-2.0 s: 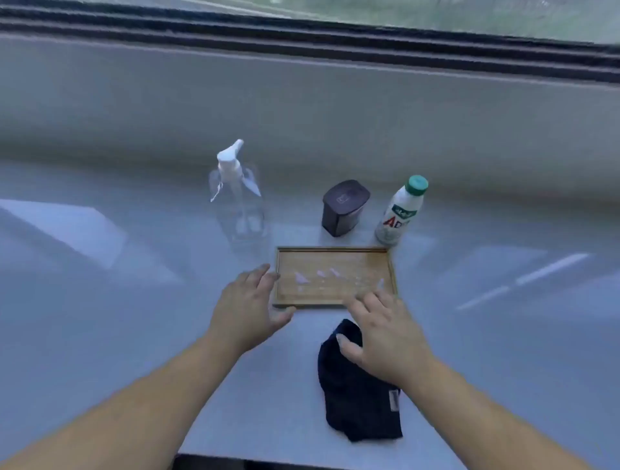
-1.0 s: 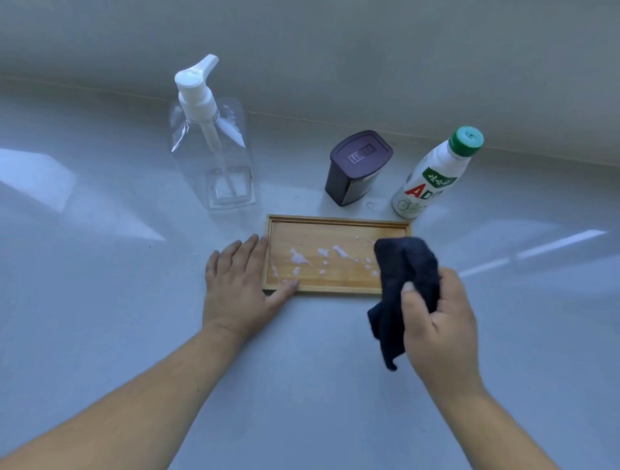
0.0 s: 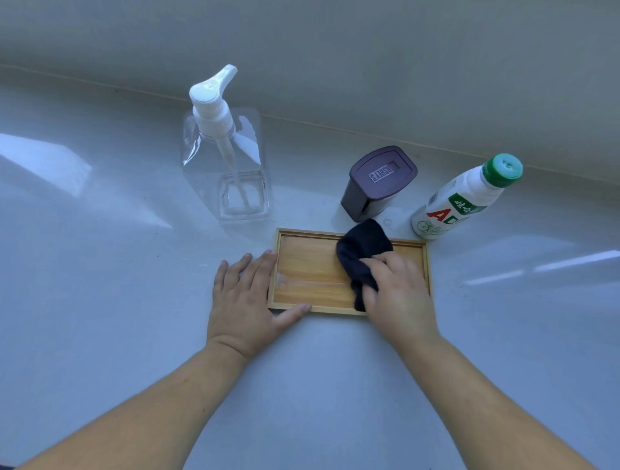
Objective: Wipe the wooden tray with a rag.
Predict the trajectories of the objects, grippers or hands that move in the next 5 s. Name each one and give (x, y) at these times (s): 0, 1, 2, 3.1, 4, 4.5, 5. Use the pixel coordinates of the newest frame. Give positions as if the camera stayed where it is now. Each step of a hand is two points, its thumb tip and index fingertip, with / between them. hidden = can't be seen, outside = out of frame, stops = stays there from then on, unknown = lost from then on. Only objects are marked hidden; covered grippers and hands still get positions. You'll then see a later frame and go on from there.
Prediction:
dark navy rag: (361, 252) (283, 272) (390, 264) (359, 251) (383, 263) (326, 392) (353, 411)
left hand: (307, 303)/(268, 256) (294, 303)/(269, 254) (307, 299)/(272, 257) (308, 302)/(271, 257) (309, 301)/(271, 258) (305, 300)/(272, 256) (294, 277)/(289, 256)
right hand: (374, 289)/(368, 267) (291, 295)/(282, 281) (393, 272)/(393, 258) (358, 282)/(361, 262) (395, 293)/(387, 271) (333, 462)/(325, 408) (454, 275)/(442, 270)

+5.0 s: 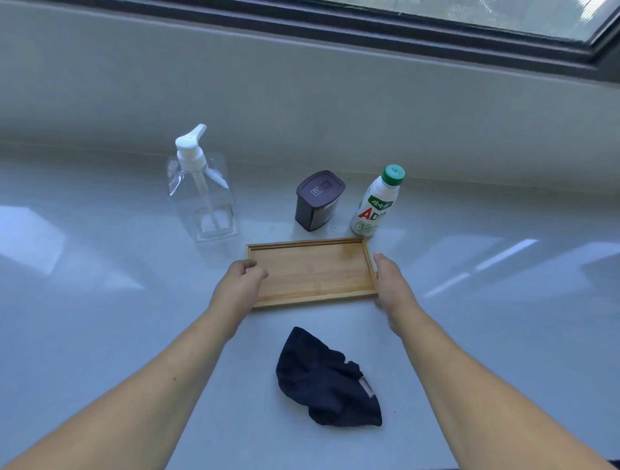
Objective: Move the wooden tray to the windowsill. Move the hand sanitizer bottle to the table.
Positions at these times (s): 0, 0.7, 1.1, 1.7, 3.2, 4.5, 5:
wooden tray: (311, 272) (413, 291) (456, 270) (453, 218) (436, 198) stops
clear hand sanitizer pump bottle: (202, 193) (202, 193) (202, 193) (202, 193) (202, 193) (186, 196) outside
left hand: (262, 270)/(257, 260) (372, 284)/(369, 272) (442, 255)/(433, 249) (451, 197)/(440, 199) (396, 257)/(364, 244) (201, 190)/(140, 162) outside
right hand: (378, 250)/(375, 254) (525, 283)/(496, 286) (560, 253)/(527, 263) (547, 185)/(512, 203) (433, 265)/(436, 238) (212, 212)/(208, 207) outside

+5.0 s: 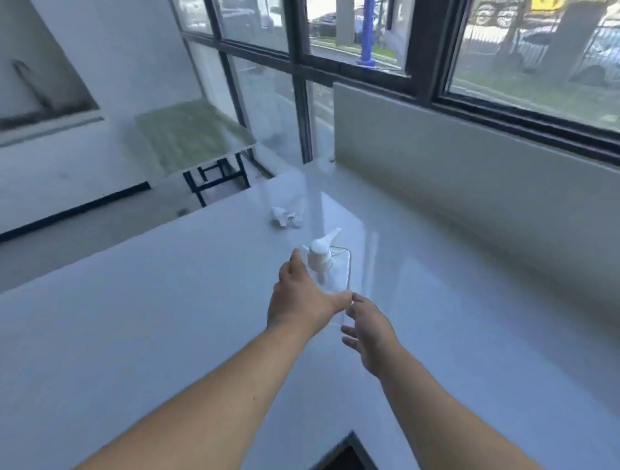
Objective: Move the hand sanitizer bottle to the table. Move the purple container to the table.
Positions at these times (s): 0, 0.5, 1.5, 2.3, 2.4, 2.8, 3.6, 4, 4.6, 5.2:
clear hand sanitizer pump bottle: (327, 274) outside outside stops
purple lidded container: outside outside outside outside outside outside outside outside (336, 347) outside
left hand: (353, 293)/(301, 249) outside outside (418, 414)/(385, 334) (551, 468)/(495, 365) outside outside outside (353, 366)/(318, 306) outside
right hand: (352, 312)/(347, 295) outside outside (462, 418)/(496, 374) outside outside outside outside (354, 373)/(345, 354) outside

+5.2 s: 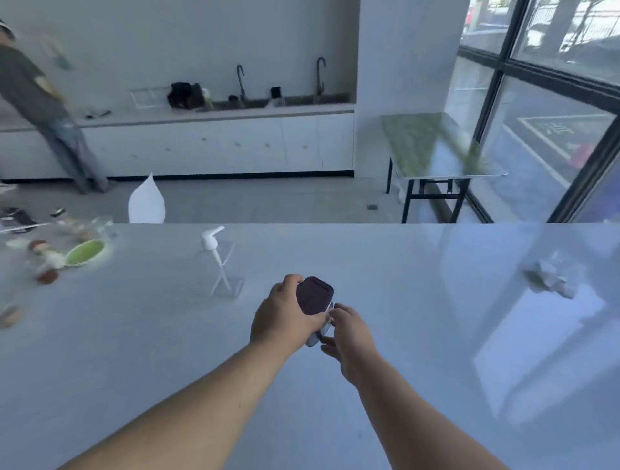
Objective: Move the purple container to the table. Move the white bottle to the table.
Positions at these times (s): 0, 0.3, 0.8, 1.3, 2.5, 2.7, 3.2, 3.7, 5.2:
purple lidded container: (315, 305) (266, 291) (268, 267) (261, 274) stops
left hand: (331, 310)/(303, 279) (277, 289)/(254, 271) (271, 269)/(258, 255) (280, 275)/(276, 262) unknown
right hand: (332, 320)/(325, 312) (279, 295)/(272, 292) (275, 271)/(268, 270) (287, 273)/(285, 275) unknown

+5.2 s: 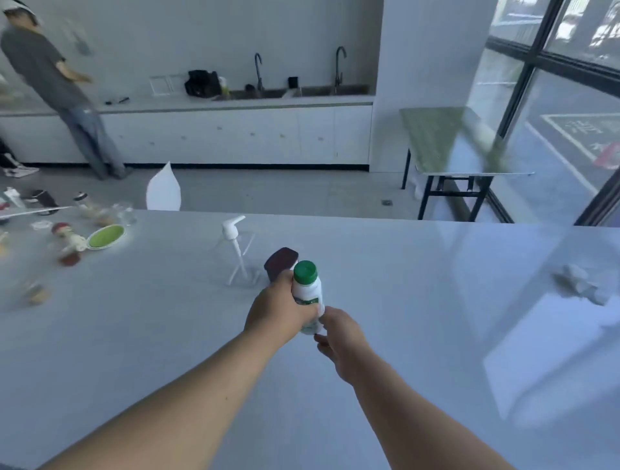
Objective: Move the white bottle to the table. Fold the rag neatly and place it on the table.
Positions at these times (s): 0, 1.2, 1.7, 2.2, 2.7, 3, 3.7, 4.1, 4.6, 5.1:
white bottle with green cap: (308, 296) (164, 258) (165, 266) hidden hidden hidden hidden hidden hidden hidden
left hand: (321, 305)/(304, 283) (185, 272)/(174, 262) (257, 306)/(249, 281) outside unknown
right hand: (319, 325)/(309, 320) (186, 283)/(190, 281) (265, 309)/(295, 285) outside unknown

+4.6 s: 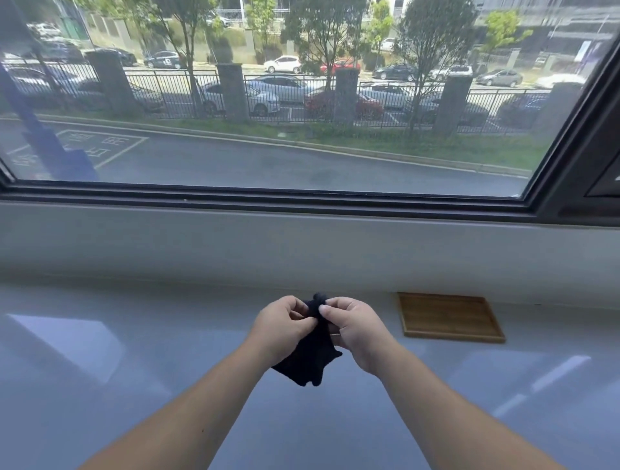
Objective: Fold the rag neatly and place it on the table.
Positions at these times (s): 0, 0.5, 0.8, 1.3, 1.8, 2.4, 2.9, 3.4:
dark navy rag: (310, 347) (320, 317) (329, 326) (333, 344) (341, 358) (336, 345) (330, 328) (337, 385)
left hand: (316, 320)/(309, 319) (256, 297)/(260, 297) (272, 301)/(272, 290) (274, 317)/(275, 327) (335, 309)/(338, 318) (329, 327)/(331, 326) (317, 304)/(322, 305) (323, 385)/(302, 356)
right hand: (321, 310)/(315, 313) (388, 295)/(375, 295) (386, 304)/(389, 291) (381, 318)/(385, 326) (326, 338)/(335, 319) (348, 321)/(338, 326) (341, 336)/(346, 321) (353, 391)/(364, 363)

